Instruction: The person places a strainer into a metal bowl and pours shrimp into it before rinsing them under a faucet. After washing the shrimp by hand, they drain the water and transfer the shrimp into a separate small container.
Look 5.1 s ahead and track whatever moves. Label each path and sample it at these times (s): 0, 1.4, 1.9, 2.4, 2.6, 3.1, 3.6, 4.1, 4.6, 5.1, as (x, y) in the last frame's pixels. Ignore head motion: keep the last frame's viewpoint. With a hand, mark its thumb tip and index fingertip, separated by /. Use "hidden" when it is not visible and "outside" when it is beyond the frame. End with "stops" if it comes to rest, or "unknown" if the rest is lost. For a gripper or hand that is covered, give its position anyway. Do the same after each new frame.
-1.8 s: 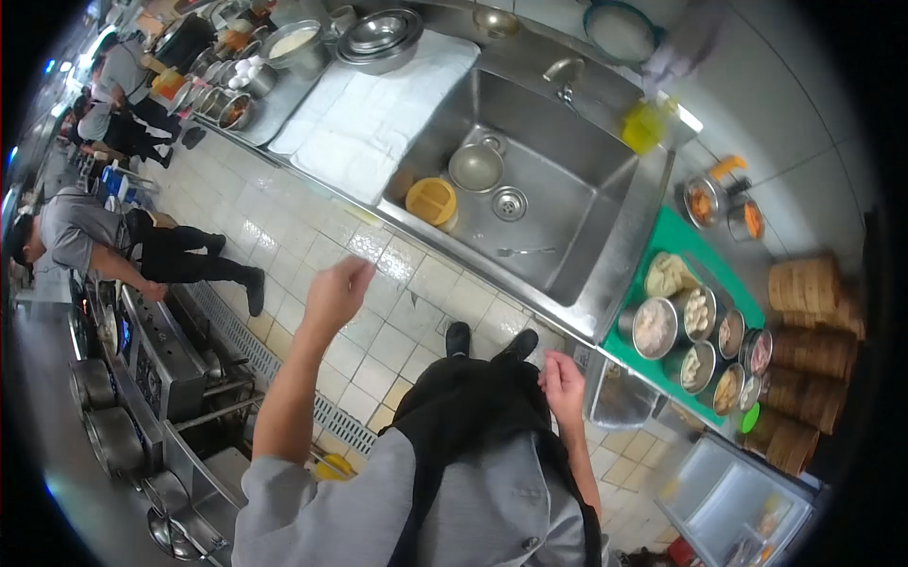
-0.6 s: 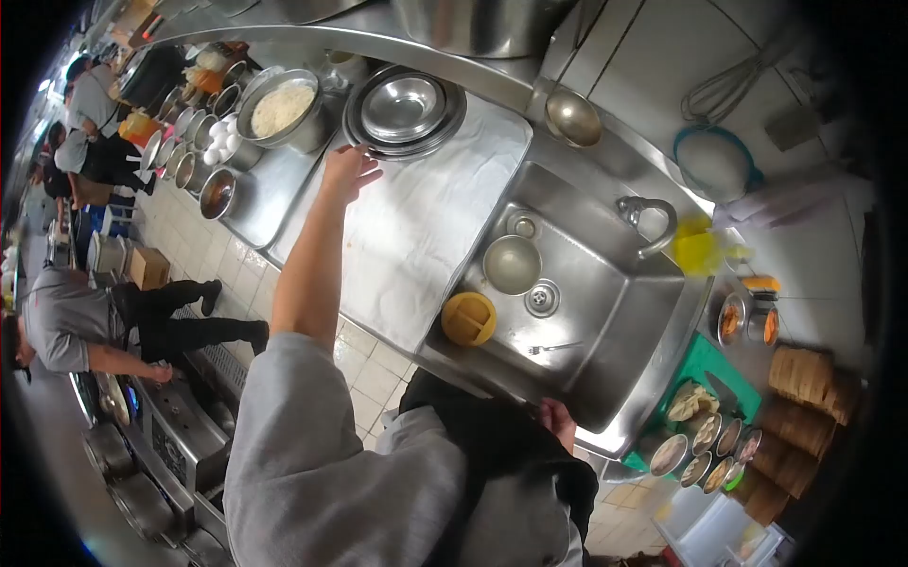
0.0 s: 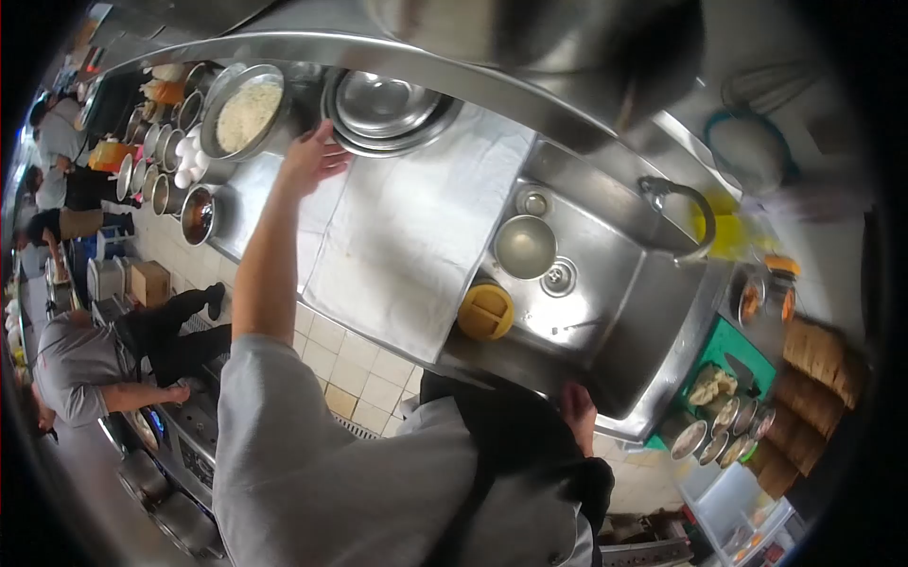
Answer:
large steel mixing bowl: (392, 111) (437, 114) (487, 130) stops
nested small steel bowls: (383, 102) (422, 108) (474, 124) (474, 124) (474, 124) (474, 124) (474, 124) (477, 138) (477, 135) (399, 97)
small steel bowl: (525, 247) (525, 247) (525, 247) (525, 247) (538, 249) (574, 275) (347, 143) (351, 108) (351, 108) hidden
left hand: (329, 122)/(336, 130) (398, 154)/(406, 150) (485, 237)/(479, 225) (514, 259)/(501, 254) (513, 256)/(511, 248) (550, 260)/(548, 261) (333, 179)/(326, 165) (479, 117)/(463, 95) (449, 94)/(442, 95) (350, 91)/(343, 79)

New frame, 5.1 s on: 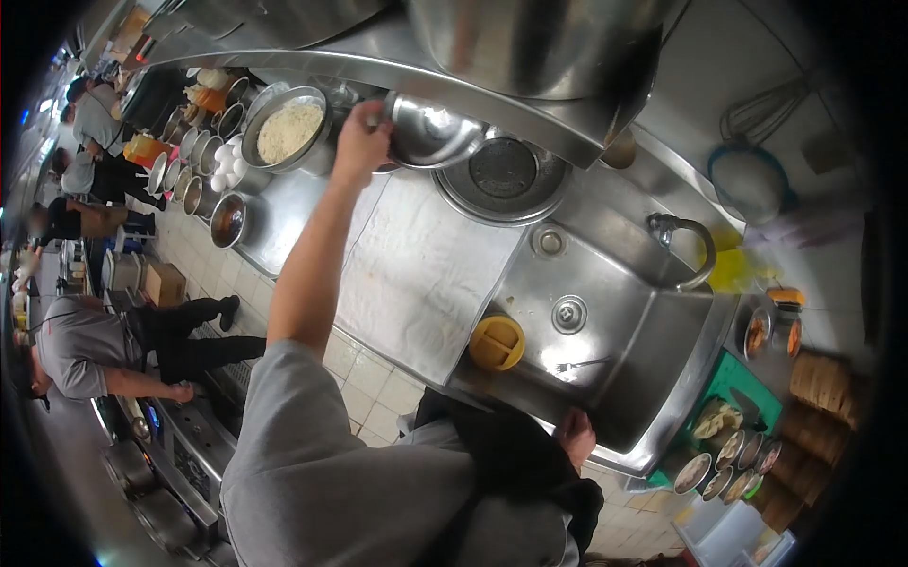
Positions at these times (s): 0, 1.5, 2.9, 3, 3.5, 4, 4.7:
nested small steel bowls: (431, 130) (385, 132) stops
steel strainer: (502, 170) (547, 206) (657, 405) (657, 395) (619, 373) stops
cylindrical steel container: (690, 472) (690, 472) (700, 462) (696, 450) (638, 382) (625, 358) (624, 376)
left hand: (389, 120)/(383, 109) (489, 262)/(497, 248) (697, 472)/(690, 463) (696, 448)/(685, 443) (629, 421)/(655, 377) (628, 392)/(648, 362) (612, 404)/(657, 361)
right hand: (571, 416)/(573, 411) (607, 454)/(612, 445) (640, 442)/(638, 429) (638, 432)/(635, 418) (611, 408)/(609, 398) (611, 413)/(615, 399) (611, 410)/(616, 393)

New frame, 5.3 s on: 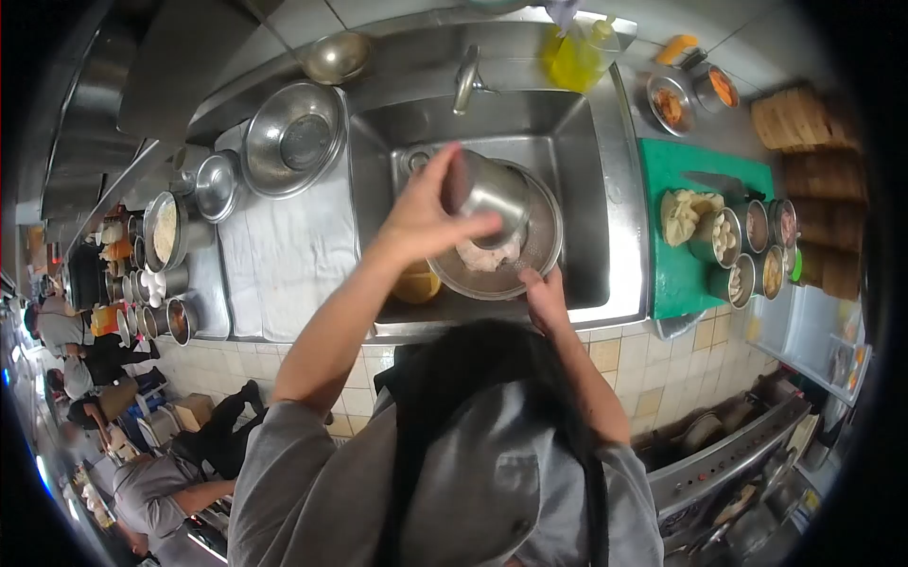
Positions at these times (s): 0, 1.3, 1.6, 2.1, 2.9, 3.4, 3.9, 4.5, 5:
steel strainer: (495, 238) (507, 205) (496, 177) (505, 168) stops
cylindrical steel container: (487, 198) (445, 217) (437, 214) (446, 184) (467, 156) (482, 157) (481, 163) (504, 159) (498, 158)
raw shrimp: (488, 254) (501, 216) (488, 190) (484, 170) hidden hidden hidden hidden hidden
left hand: (490, 222)/(451, 145) (429, 228)/(423, 213) (422, 218)/(421, 211) (425, 178)/(420, 177) (451, 142)/(451, 136) (475, 135)/(484, 126) (486, 140)/(497, 131) (482, 133)/(500, 117) (499, 131)/(506, 115)
right hand: (524, 269)/(527, 248) (523, 242)/(527, 229) (505, 210)/(513, 200) (521, 189)/(541, 177) (488, 93)/(488, 87) (508, 143)/(512, 144) (499, 161)/(497, 149) (511, 171)/(534, 142) (513, 158)/(523, 147)

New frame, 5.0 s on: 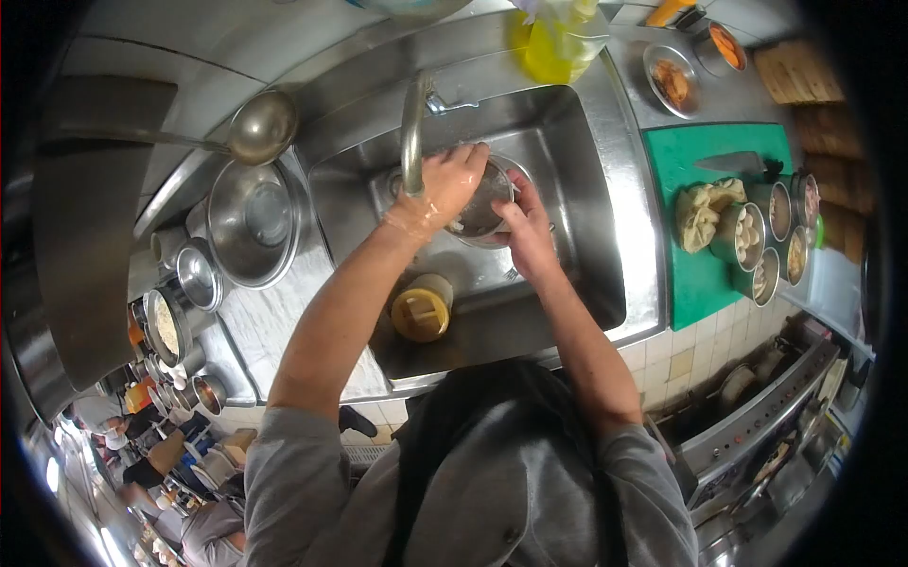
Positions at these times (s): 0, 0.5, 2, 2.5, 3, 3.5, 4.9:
cylindrical steel container: (480, 201) (476, 210) (533, 149) (499, 176) (501, 204) (501, 207) (526, 214)
left hand: (474, 171)/(478, 149) (464, 180)/(473, 163) (512, 237)/(499, 209) (472, 161)/(464, 159) (473, 179)/(474, 166) (481, 180)/(489, 157) (464, 196)/(465, 191)
right hand: (497, 202)/(508, 174) (498, 217)/(508, 186) (563, 175)/(576, 130) (537, 205)/(546, 174) (550, 200)/(510, 191) (552, 205)/(506, 195) (535, 232)/(562, 174)

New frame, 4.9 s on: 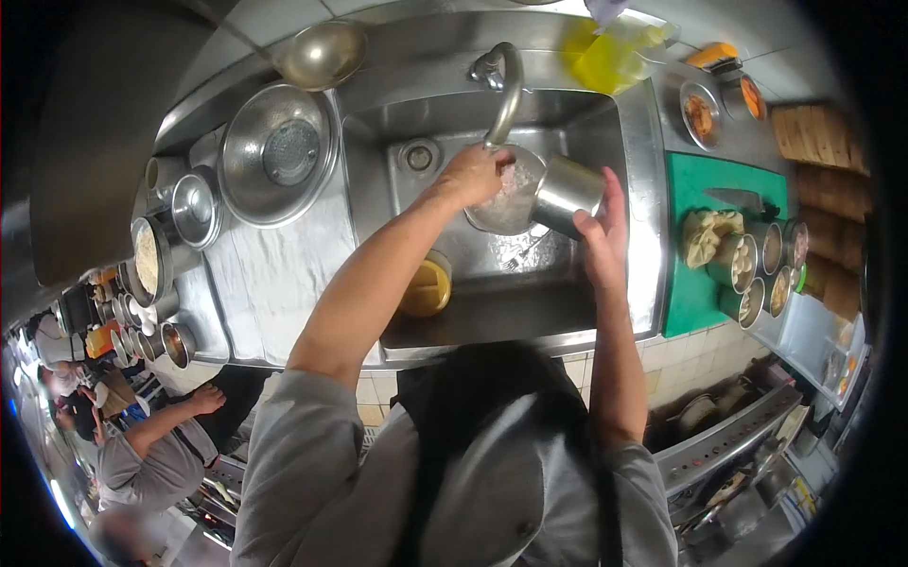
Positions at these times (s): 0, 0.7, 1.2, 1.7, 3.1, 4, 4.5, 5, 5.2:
cylindrical steel container: (569, 197) (466, 195) (522, 186) (512, 180) (560, 185) (556, 174) (568, 173) (562, 193) (567, 198)
left hand: (505, 172)/(504, 168) (446, 165)/(450, 180) (537, 166)/(521, 167) (507, 227)/(519, 219) (552, 229)/(556, 220) (528, 214)/(526, 202) (519, 182)/(506, 162) (525, 179)/(521, 170) (524, 172)/(522, 164)
right hand: (579, 213)/(604, 170) (467, 147)/(467, 128) (543, 157)/(523, 154) (535, 194)/(531, 166) (613, 185)/(558, 171) (603, 173)/(559, 159) (626, 183)/(576, 154) (604, 208)/(582, 162) (604, 211)/(588, 165)

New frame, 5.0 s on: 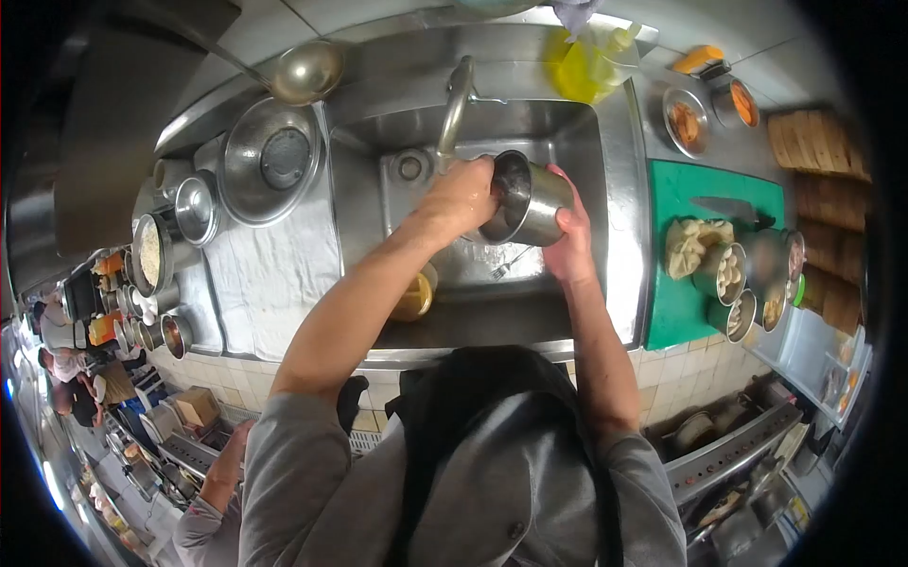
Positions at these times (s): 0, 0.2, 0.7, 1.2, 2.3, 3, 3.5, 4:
cylindrical steel container: (525, 200) (530, 205) (525, 203) (524, 204) (508, 217) (491, 227) (550, 209) (603, 186)
left hand: (489, 187)/(488, 179) (490, 180)/(490, 173) (497, 185)/(491, 178) (492, 191)/(488, 182) (516, 197)/(524, 167) (492, 190)/(514, 175) (507, 234)/(506, 210) (600, 227)/(590, 205)
right hand: (562, 213)/(550, 169) (563, 216)/(556, 172) (555, 216)/(551, 173) (558, 216)/(548, 174) (552, 201)/(511, 195) (536, 200)/(497, 201) (566, 217)/(581, 177) (610, 254)/(643, 221)

